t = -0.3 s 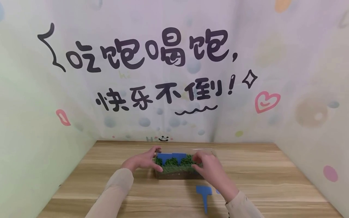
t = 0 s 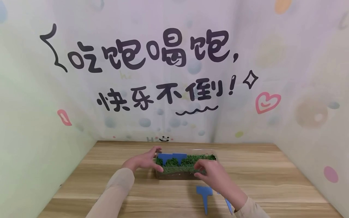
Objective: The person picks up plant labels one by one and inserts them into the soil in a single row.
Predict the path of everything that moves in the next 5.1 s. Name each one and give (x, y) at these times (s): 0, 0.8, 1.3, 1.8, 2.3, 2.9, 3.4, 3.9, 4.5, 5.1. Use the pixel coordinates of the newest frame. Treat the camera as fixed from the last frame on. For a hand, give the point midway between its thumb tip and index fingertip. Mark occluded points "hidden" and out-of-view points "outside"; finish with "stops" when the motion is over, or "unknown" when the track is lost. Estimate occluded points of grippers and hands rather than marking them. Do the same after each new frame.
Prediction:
right hand: (193, 173) (194, 183) (198, 190) (203, 192) (211, 195) (212, 195) (211, 197) (209, 198) (208, 200) (207, 204)

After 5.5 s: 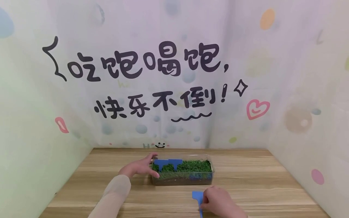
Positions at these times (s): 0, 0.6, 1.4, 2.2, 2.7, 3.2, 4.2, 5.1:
blue T-shaped plant label: (199, 198) (194, 200) (193, 196) (197, 176) (197, 165) (196, 158) (192, 155) (191, 160)
right hand: (202, 208) (205, 206) (201, 206) (200, 185) (198, 175) (195, 165) (191, 159) (192, 162)

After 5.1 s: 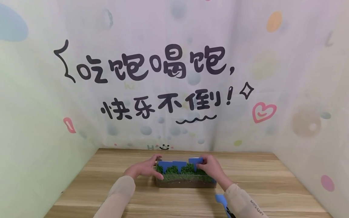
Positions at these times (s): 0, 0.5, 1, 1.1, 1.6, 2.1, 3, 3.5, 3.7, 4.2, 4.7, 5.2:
right hand: (196, 165) (195, 166) (195, 167) (195, 168) (195, 168) (196, 166) (211, 166) (217, 173) (219, 179) (225, 198) (225, 204) (223, 205)

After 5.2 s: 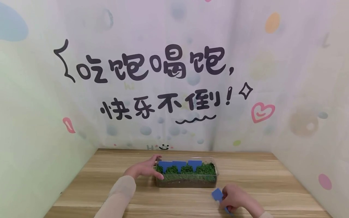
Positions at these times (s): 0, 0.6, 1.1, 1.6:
blue T-shaped plant label: (219, 196) (222, 184) (221, 168) (215, 155)
right hand: (223, 205) (222, 190) (220, 173) (214, 157)

